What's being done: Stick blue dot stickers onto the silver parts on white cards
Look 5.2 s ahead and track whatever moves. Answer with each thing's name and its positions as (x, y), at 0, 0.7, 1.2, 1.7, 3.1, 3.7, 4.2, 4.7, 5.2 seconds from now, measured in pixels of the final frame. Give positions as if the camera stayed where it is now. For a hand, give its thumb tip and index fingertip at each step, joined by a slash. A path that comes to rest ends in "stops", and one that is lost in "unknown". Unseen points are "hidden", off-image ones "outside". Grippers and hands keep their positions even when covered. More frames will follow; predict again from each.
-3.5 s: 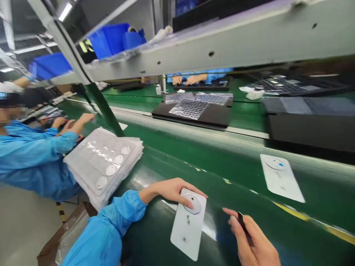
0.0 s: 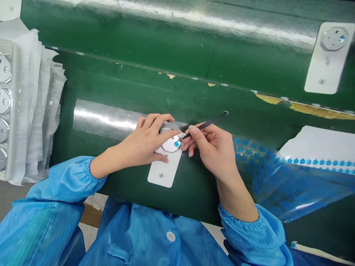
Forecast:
white card with silver disc: (166, 158) (164, 158) (179, 160) (178, 160) (164, 153) (157, 160) (158, 161) (159, 159) (161, 152)
black tweezers: (204, 126) (238, 144) (200, 141) (203, 143) (188, 154) (196, 147) (197, 146) (201, 142) (198, 142)
blue dot sticker: (176, 144) (171, 145) (181, 145) (183, 147) (177, 143) (177, 157) (177, 159) (179, 151) (176, 135)
left hand: (163, 158)/(178, 133) (163, 157)/(168, 132) (184, 163)/(178, 129) (187, 164)/(181, 130) (173, 148)/(168, 133) (169, 158)/(180, 141) (167, 162)/(185, 146) (172, 155)/(178, 136) (171, 142)/(168, 125)
right hand: (189, 126)/(187, 133) (218, 142)/(206, 142) (182, 149)/(179, 150) (184, 148)/(181, 152) (176, 156)/(176, 158) (172, 162)/(178, 153) (174, 162)/(184, 157) (179, 159)/(182, 150) (180, 154)/(180, 153)

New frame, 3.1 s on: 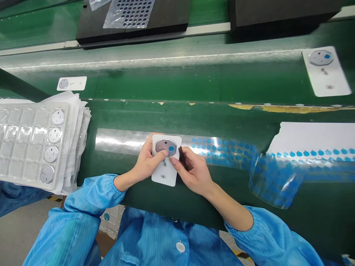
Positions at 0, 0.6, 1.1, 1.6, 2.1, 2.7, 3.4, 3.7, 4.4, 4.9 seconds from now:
white card with silver disc: (166, 160) (162, 167) (162, 167) (163, 165) (164, 160) (160, 158) (168, 120) (265, 54) stops
white card with silver disc: (72, 83) (72, 83) (72, 83) (72, 83) (72, 83) (72, 83) (72, 83) (72, 83) (95, 64) (172, 171)
black tweezers: (182, 156) (188, 150) (188, 149) (189, 145) (187, 146) (185, 155) (205, 131) (258, 88) (235, 125) (211, 148)
blue dot sticker: (171, 149) (174, 160) (174, 161) (174, 154) (170, 143) hidden hidden hidden hidden hidden
left hand: (169, 152)/(165, 142) (169, 161)/(176, 147) (167, 164)/(179, 151) (170, 158)/(173, 144) (167, 149)/(164, 137) (168, 142)/(162, 141) (146, 120)/(141, 110) (133, 110)/(134, 107) (100, 66)/(78, 58) (166, 164)/(175, 144)
right hand: (172, 158)/(174, 161) (171, 164)/(176, 157) (173, 164)/(181, 160) (173, 159)/(178, 154) (174, 156)/(177, 157) (171, 158)/(174, 160) (192, 137)/(188, 146) (235, 91)/(231, 98) (223, 126)/(207, 126) (201, 150)/(195, 152)

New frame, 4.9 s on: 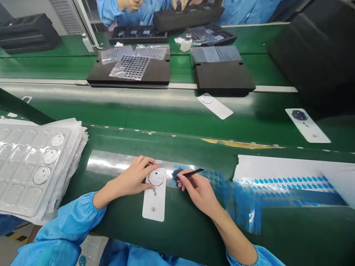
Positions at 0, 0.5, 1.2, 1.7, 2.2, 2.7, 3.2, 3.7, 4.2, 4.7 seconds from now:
white card with silver disc: (155, 194) (153, 194) (153, 193) (153, 191) (154, 191) (155, 192) (164, 190) (165, 193) (152, 185) (146, 179)
black tweezers: (189, 174) (187, 174) (175, 166) (175, 166) (175, 166) (176, 178) (172, 173) (174, 174) (167, 180) (163, 182)
blue dot sticker: hidden hidden (160, 180) (161, 180) (161, 180) (159, 179) (163, 177) (159, 175) (156, 173) hidden
left hand: (153, 188)/(161, 169) (152, 191)/(159, 173) (153, 188)/(160, 172) (154, 188)/(160, 172) (154, 188)/(161, 172) (155, 191)/(158, 170) (165, 191)/(161, 168) (166, 192)/(162, 170) (156, 175)/(153, 164) (150, 167)/(143, 158)
right hand: (181, 176)/(177, 178) (179, 176)/(177, 179) (165, 168)/(166, 172) (165, 168)/(166, 172) (165, 168)/(166, 172) (166, 178)/(166, 180) (163, 180)/(161, 180) (162, 178)/(164, 184) (158, 185)/(157, 185) (153, 187)/(153, 188)

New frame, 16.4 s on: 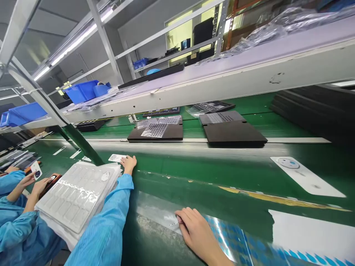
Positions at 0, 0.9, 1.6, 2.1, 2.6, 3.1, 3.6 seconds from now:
white card with silver disc: (118, 158) (151, 165) (171, 245) (172, 246) stops
black tweezers: hidden (205, 203) (204, 204) (189, 211) stops
blue dot sticker: hidden hidden (188, 210) (175, 223) stops
left hand: (135, 158)/(131, 156) (148, 160)/(145, 149) (171, 237)/(175, 216) (173, 241)/(178, 217) stops
right hand: (182, 218)/(175, 219) (196, 202)/(195, 203) (196, 202)/(197, 208) (180, 209)/(182, 218) stops

